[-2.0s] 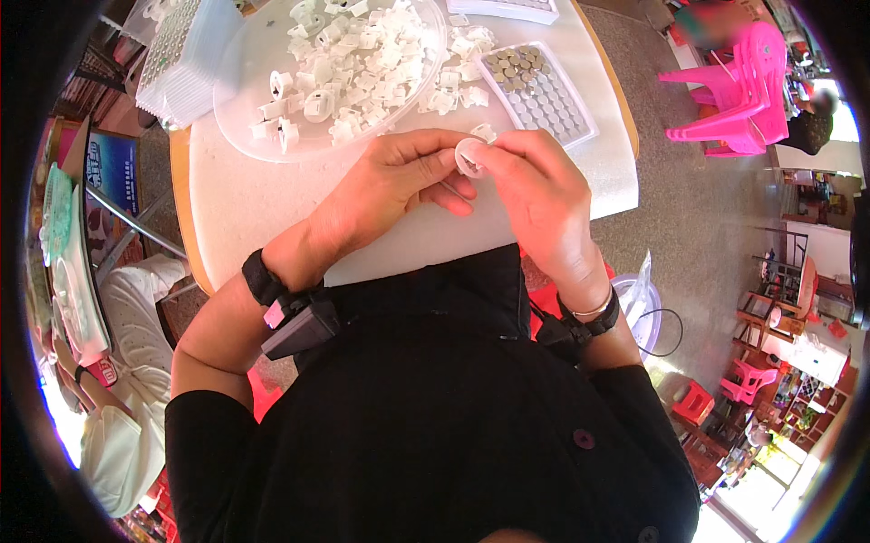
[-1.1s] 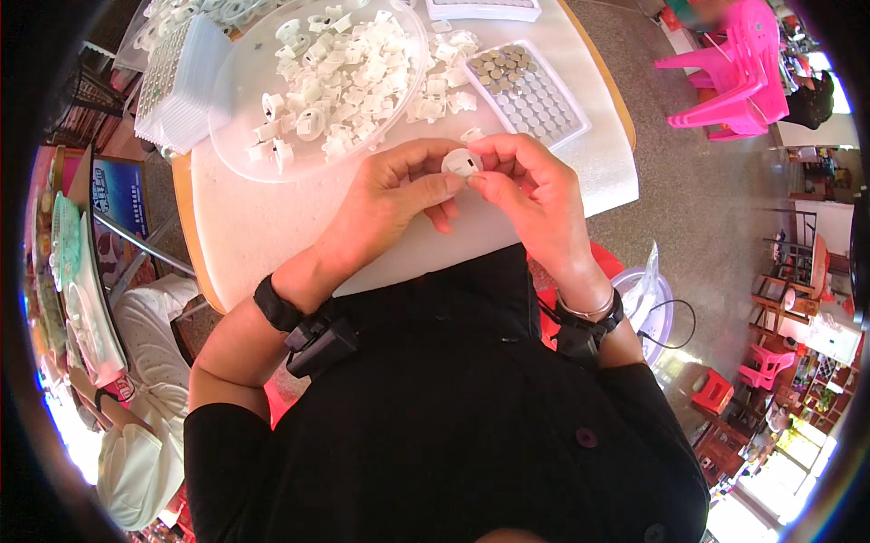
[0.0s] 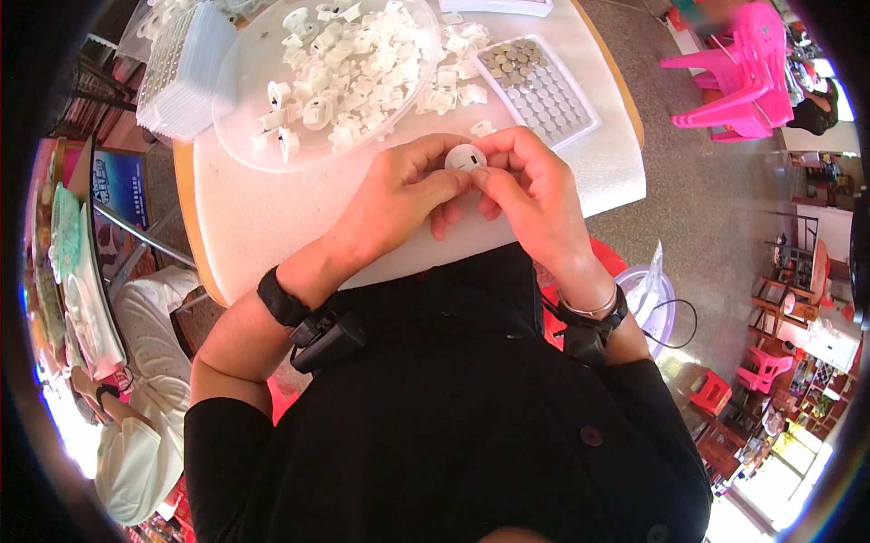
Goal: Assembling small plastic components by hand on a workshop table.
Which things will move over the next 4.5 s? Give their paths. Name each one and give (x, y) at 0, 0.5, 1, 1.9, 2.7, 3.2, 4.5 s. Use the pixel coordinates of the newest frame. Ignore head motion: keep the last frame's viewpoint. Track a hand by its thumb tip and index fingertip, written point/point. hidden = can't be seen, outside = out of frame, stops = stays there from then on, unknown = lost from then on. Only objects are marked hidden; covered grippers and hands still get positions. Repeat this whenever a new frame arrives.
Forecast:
round white plastic light housing: (465, 162) (465, 158) (466, 158) (472, 157) (464, 169) outside hidden
left hand: (466, 175)/(475, 162) (461, 171)/(469, 151) (456, 163)/(467, 152) (449, 143)/(472, 145) (460, 165)/(456, 172) (471, 166)/(480, 154) (451, 142)/(459, 156)
right hand: (481, 166)/(479, 155) (482, 170)/(482, 153) (482, 166)/(484, 158) (491, 151)/(486, 150) (485, 164)/(488, 158) outside (513, 130)/(483, 118)

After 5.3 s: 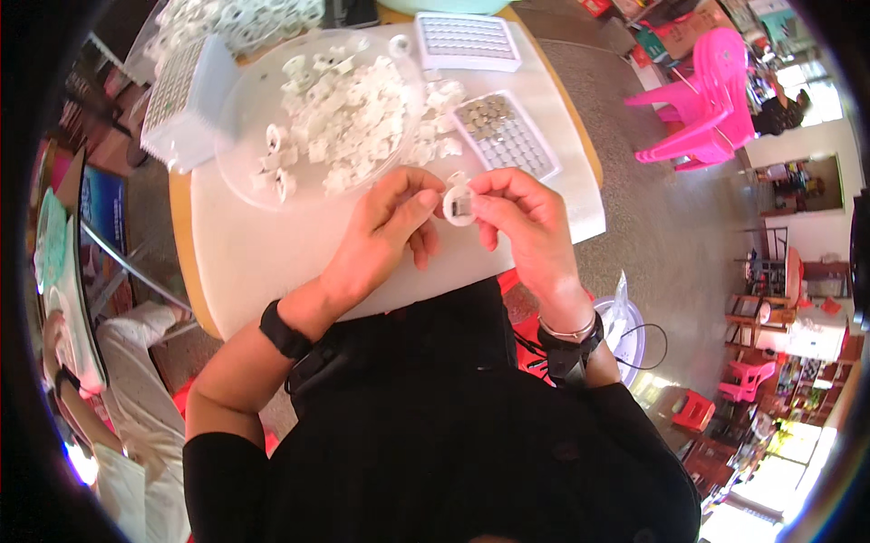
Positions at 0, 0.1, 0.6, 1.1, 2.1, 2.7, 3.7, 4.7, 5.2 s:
round white plastic light housing: (459, 205) (455, 208) (449, 205) (446, 207) (448, 208) (453, 224) (444, 201) (451, 216) (449, 222)
left hand: (431, 196)/(441, 205) (440, 202)/(460, 207) (429, 199)/(451, 200) (424, 193)/(451, 198) (431, 198)/(458, 198) (440, 213)/(460, 216) (425, 193)/(451, 199) (439, 212)/(462, 209) (436, 211)/(461, 213)
right hand: (478, 202)/(470, 190) (474, 202)/(466, 192) (475, 191)/(472, 187) (505, 148)/(502, 140) (467, 210)/(468, 203) (482, 194)/(482, 184) (470, 198)/(472, 190) (461, 212)/(463, 202) (460, 219)/(455, 206)

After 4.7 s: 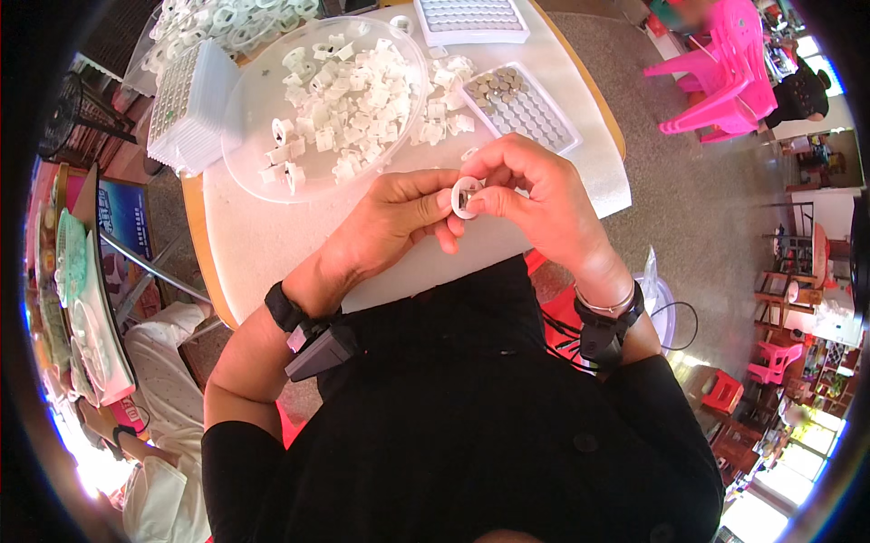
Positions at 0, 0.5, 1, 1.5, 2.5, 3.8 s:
left hand: (453, 193)/(479, 189) (450, 193)/(477, 193) (444, 181)/(474, 188) (437, 176)/(464, 178) (443, 181)/(463, 180) (429, 159)/(456, 208)
right hand: (477, 192)/(478, 181) (476, 199)/(469, 186) (476, 189)/(475, 178) (477, 191)/(467, 162) (466, 196)/(472, 178) (471, 188)/(465, 176)

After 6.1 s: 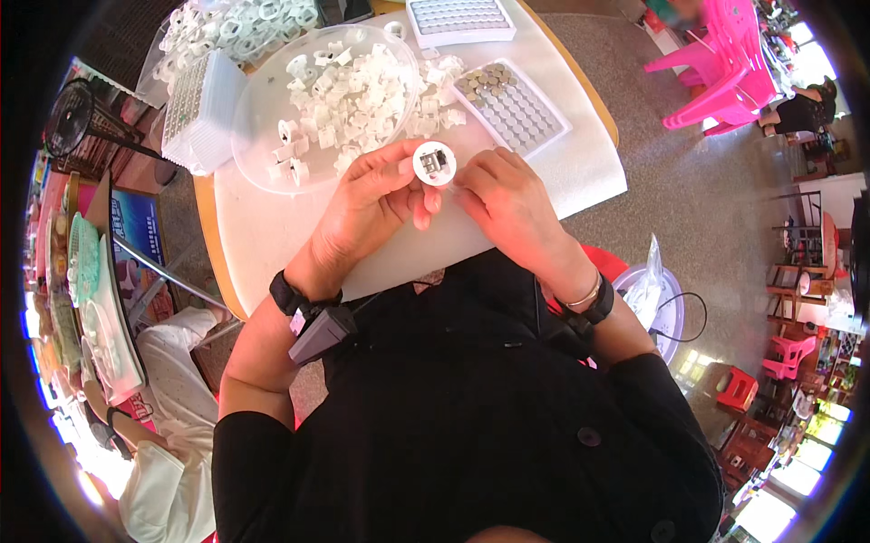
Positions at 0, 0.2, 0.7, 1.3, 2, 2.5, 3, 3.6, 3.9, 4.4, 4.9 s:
round white plastic light housing: (434, 163) (433, 163) (433, 162) (440, 161) (451, 167) (453, 167) (456, 173) (455, 168) (455, 171) (451, 166) (445, 168)
small white plastic battery cover: hidden (463, 177) (470, 178) (464, 173) (454, 165) (456, 166) (456, 173) (452, 168) (453, 171) (448, 165) (442, 167)
left hand: (404, 157)/(441, 150) (403, 158)/(439, 151) (403, 157)/(439, 151) (413, 161)/(443, 148) (431, 170)/(456, 154) (434, 171)/(458, 156) (440, 175)/(462, 166) (445, 181)/(453, 161) (446, 180)/(450, 164) (445, 176)/(448, 161) (444, 180)/(439, 164)
right hand: (470, 195)/(465, 183) (473, 182)/(469, 167) (491, 188)/(480, 173) (508, 159)/(504, 151) (483, 176)/(476, 166) (484, 177)/(478, 167) (475, 179)/(474, 164) (472, 178)/(471, 157) (468, 183)/(470, 164) (462, 172)/(466, 166) (459, 175)/(461, 162)

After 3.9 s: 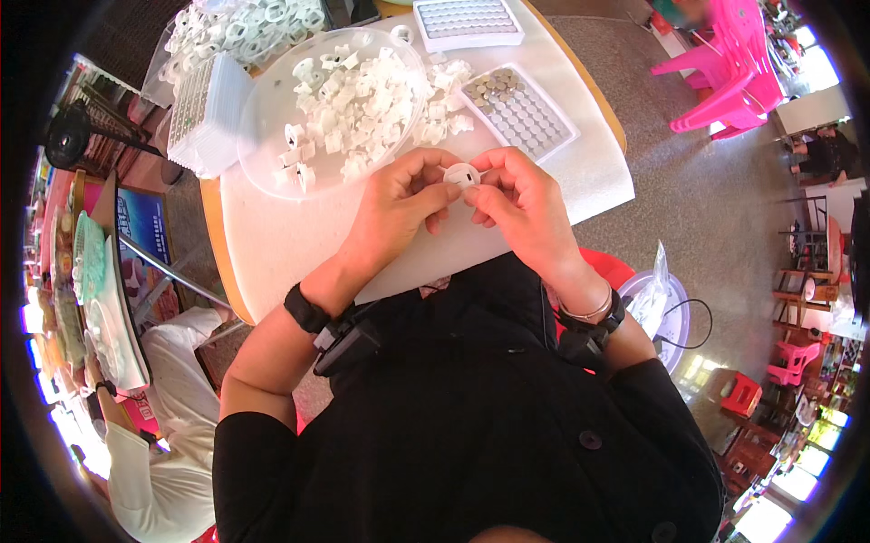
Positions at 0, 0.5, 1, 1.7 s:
round white plastic light housing: (462, 178) (457, 172) (451, 174) (476, 143)
small white plastic battery cover: (459, 178) (455, 171) (449, 173) (476, 143)
right hand: (475, 189)/(476, 171) (469, 179)/(473, 172) (466, 181)/(468, 168) (493, 133)/(496, 130)

